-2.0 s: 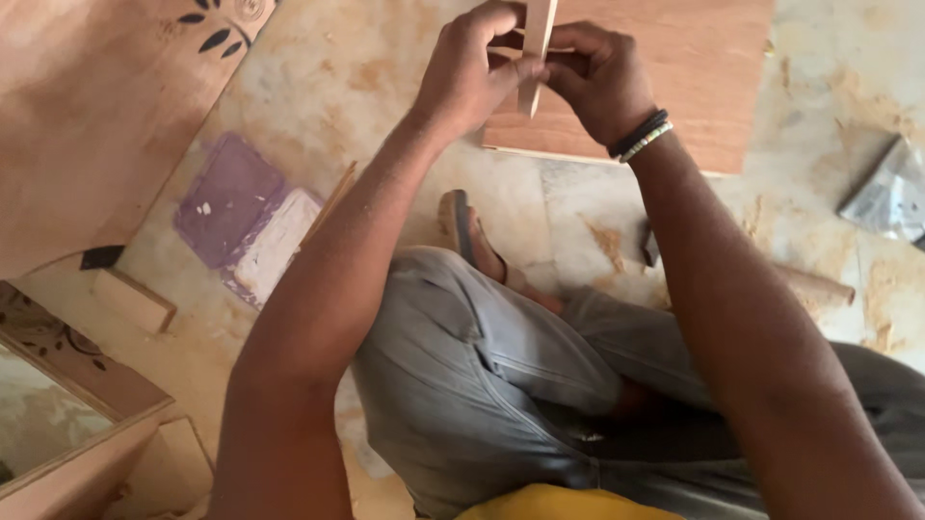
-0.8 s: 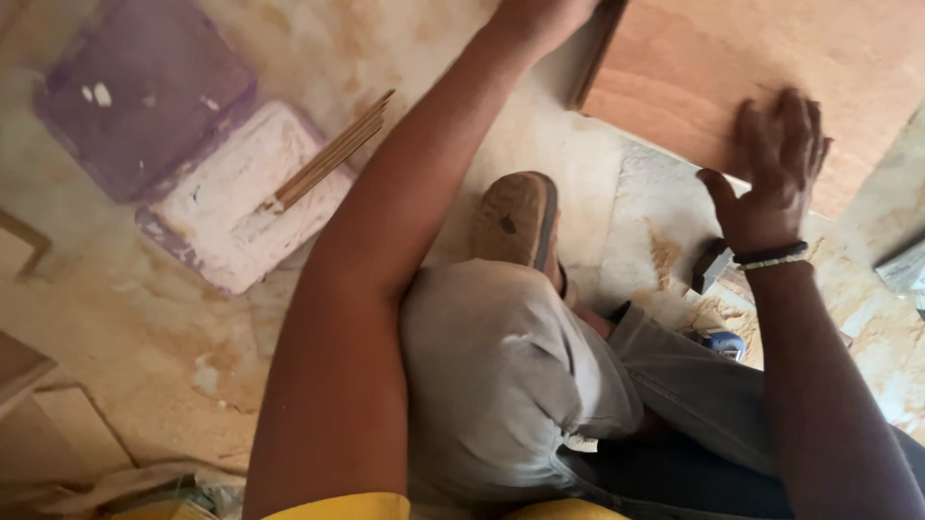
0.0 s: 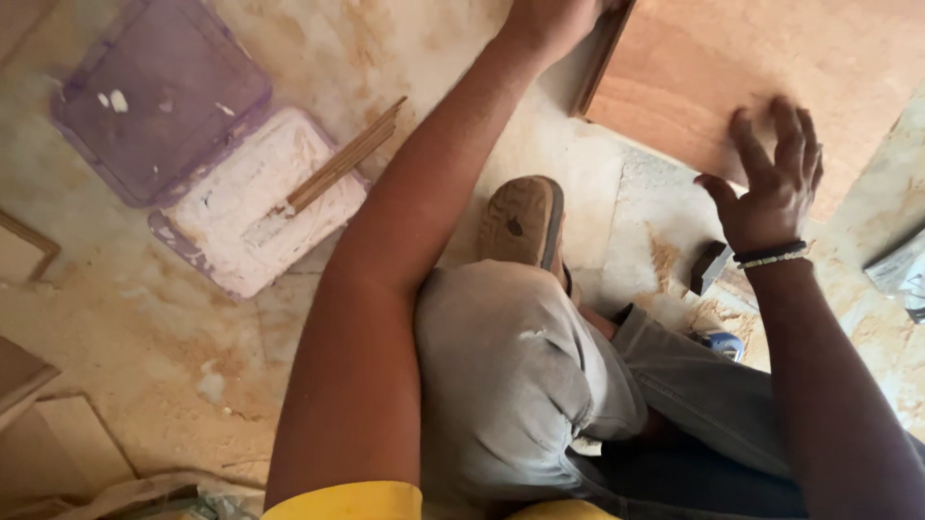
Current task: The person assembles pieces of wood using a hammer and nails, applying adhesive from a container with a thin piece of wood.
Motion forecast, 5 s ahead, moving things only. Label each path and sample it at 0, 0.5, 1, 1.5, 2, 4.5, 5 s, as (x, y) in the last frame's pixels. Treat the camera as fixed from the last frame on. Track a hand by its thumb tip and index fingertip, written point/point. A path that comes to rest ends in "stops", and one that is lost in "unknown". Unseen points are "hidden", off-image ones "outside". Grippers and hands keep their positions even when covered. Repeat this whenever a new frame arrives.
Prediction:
reddish plywood panel: (752, 72) (754, 86) (737, 100) (715, 137) (708, 137) (738, 135) (700, 80)
right hand: (702, 189)/(739, 128) (755, 247)/(855, 157) (759, 236)/(835, 172) (753, 240)/(809, 197) (753, 239)/(806, 197) (676, 177)/(702, 138) (828, 312)/(845, 293)

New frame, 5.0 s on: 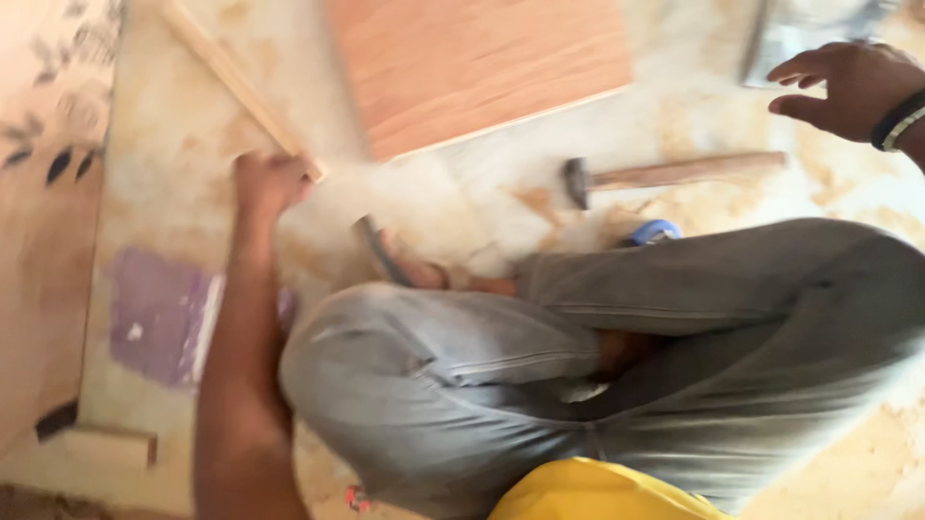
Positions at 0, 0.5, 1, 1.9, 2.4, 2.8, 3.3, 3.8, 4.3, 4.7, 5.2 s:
reddish plywood panel: (477, 58) (453, 27) (455, 15) (479, 30) (479, 30) (479, 30) (488, 69) (502, 72) (472, 85) (487, 68) (500, 66)
long wooden strip: (238, 84) (265, 93) (265, 93) (265, 93) (265, 93) (265, 93) (265, 93) (265, 93) (265, 93) (265, 93) (318, 119)
wooden-handled hammer: (672, 173) (672, 173) (672, 173) (672, 173) (681, 153) (551, 166) (516, 184) (526, 163) (539, 149) (531, 157) (547, 154)
plastic bag of nails: (809, 32) (809, 32) (761, 63) (782, 53) stops
small metal nail: hidden hidden hidden (656, 114) (368, 111) (423, 120) (432, 127) stops
left hand: (312, 158)/(289, 173) (480, 151)/(472, 84) (483, 133)/(483, 81) (643, 118)/(643, 108) (376, 113)/(377, 109) (420, 123)/(418, 116) (434, 131)/(429, 127) (432, 130)/(429, 127) (416, 163)/(372, 112) (419, 165)/(374, 112) (356, 130)/(313, 125)
right hand: (773, 111)/(781, 80) (823, 85)/(819, 76) (767, 85)/(762, 74) (672, 123)/(661, 108) (742, 174)/(739, 154) (590, 260)/(573, 234) (539, 263)/(540, 241) (543, 257)/(541, 231) (557, 247)/(544, 222) (553, 248)/(541, 223) (561, 242)/(547, 215)

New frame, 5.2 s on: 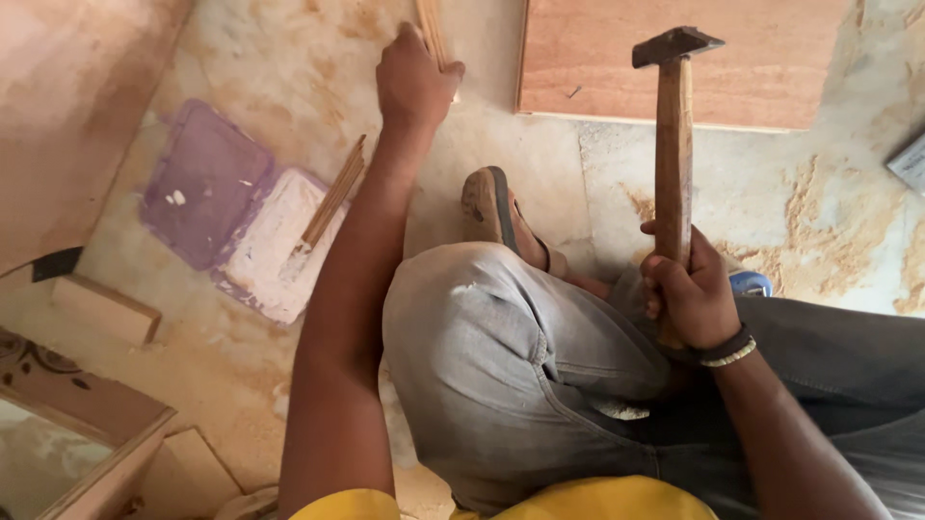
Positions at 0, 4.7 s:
long wooden strip: (432, 32) (405, 66)
wooden-handled hammer: (673, 166) (630, 86)
right hand: (654, 261)/(646, 228) (628, 78)/(640, 86)

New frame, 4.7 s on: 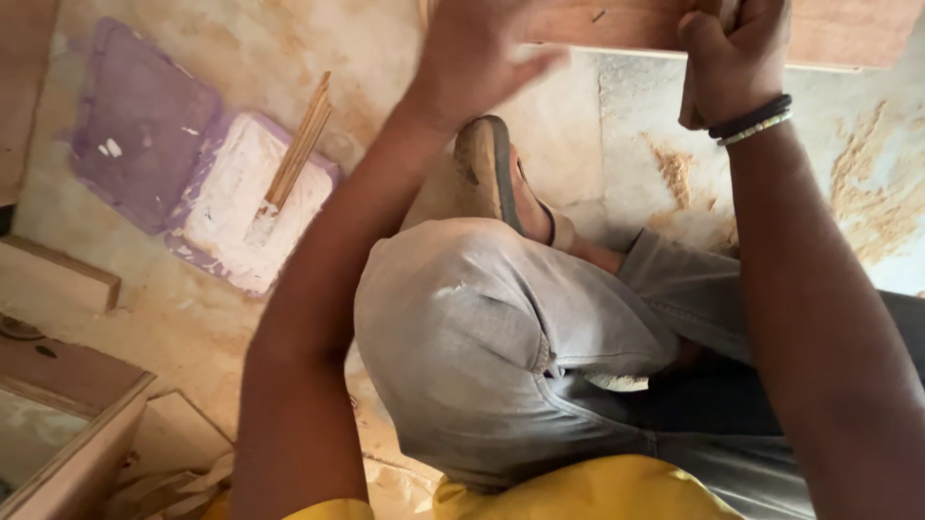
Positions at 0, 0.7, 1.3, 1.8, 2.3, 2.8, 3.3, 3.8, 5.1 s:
reddish plywood panel: (679, 26) (722, 43) (727, 46) (702, 37) (717, 28) outside outside (708, 8) outside
long wooden strip: (423, 12) (423, 12) (423, 12) (423, 12) (423, 12) (423, 12) (423, 12) (423, 12) outside
wooden-handled hammer: (704, 43) (678, 137) (655, 167) (725, 135) outside (651, 163) (733, 104) (728, 152) outside
right hand: (698, 28)/(713, 41) (662, 251)/(665, 227) (658, 259)/(665, 238) (673, 257)/(671, 239) (696, 260)/(694, 234) (665, 250)/(658, 239) (675, 265)/(671, 250) (659, 259)/(659, 248) (699, 67)/(703, 46)

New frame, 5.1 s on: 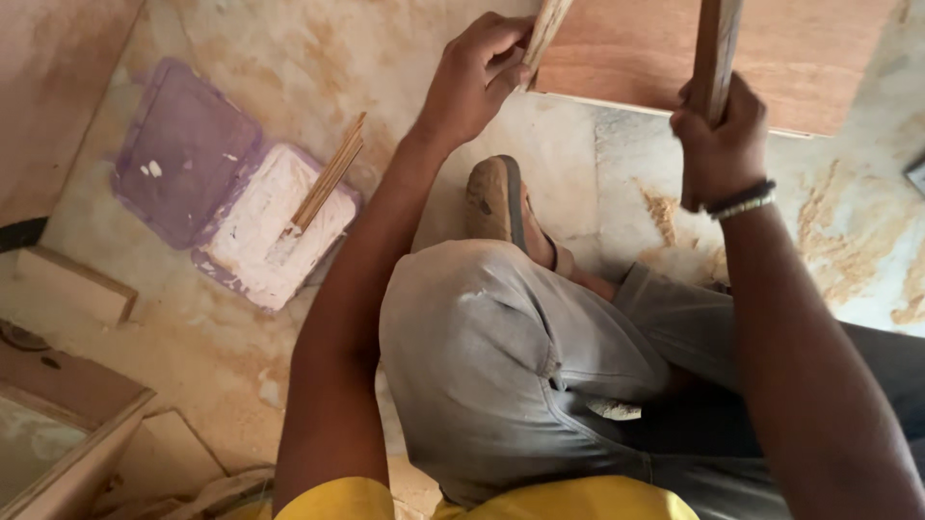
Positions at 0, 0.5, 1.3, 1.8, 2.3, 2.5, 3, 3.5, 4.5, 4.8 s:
reddish plywood panel: (679, 51) (679, 51) (679, 51) (679, 51) (719, 1) (712, 1) (718, 6) (718, 0) outside outside
long wooden strip: (546, 32) (618, 41) (754, 60) outside outside outside (882, 88) (911, 77) outside outside
wooden-handled hammer: (713, 58) (693, 58) (890, 156) (817, 260) stops
plastic bag of nails: (916, 173) (916, 173) (916, 173) (916, 173) (916, 173) (916, 173) (916, 173) (916, 173) (916, 173) (898, 187)
right hand: (682, 119)/(685, 103) (681, 91)/(679, 78) (856, 214)/(883, 205) (808, 245)/(829, 196) (769, 102)/(789, 82) (762, 101)/(777, 83) (746, 92)/(751, 74) (744, 87)/(740, 81) (848, 236)/(843, 232) (805, 194)/(816, 184)

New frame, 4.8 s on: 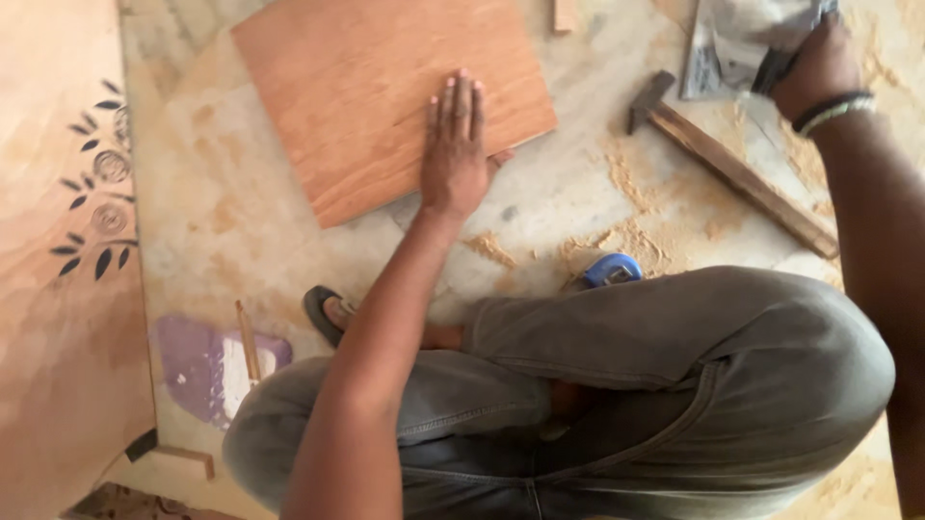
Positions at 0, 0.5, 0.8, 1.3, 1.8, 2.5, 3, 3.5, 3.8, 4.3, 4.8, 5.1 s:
reddish plywood panel: (393, 90) (412, 79) (416, 65) (402, 61) (399, 62) (401, 88) (407, 110) (423, 120) (417, 123) (420, 125) (413, 122) (412, 124)
wooden-handled hammer: (730, 170) (730, 170) (730, 170) (730, 170) (730, 170) (684, 97) (627, 127) (673, 72) (659, 81) (767, 44) (807, 34) (852, 5)
plastic bag of nails: (752, 46) (747, 70) (758, 45) (739, 50) stops
small metal nail: hidden hidden hidden (773, 73) (665, 157) (523, 113) (520, 111) (530, 89) (530, 89) (530, 89) (530, 89) hidden
left hand: (518, 152)/(472, 81) (416, 1)/outside outside (519, 109)/(448, 61) (621, 172)/(618, 158) (523, 110)/(524, 106) (527, 113)/(524, 108) (544, 129)/(501, 56) (542, 108)/(480, 44) (541, 109)/(484, 52) (539, 103)/(479, 47) (540, 101)/(480, 46)
right hand: (767, 69)/(773, 49) (760, 111)/(773, 80) (804, 83)/(802, 73) (792, 50)/(795, 36) (672, 151)/(660, 120) (741, 192)/(730, 176) (698, 189)/(705, 166) (739, 156)/(749, 148) (715, 162)/(726, 154) (728, 157)/(724, 143) (711, 141)/(712, 141) (724, 136)/(728, 146)

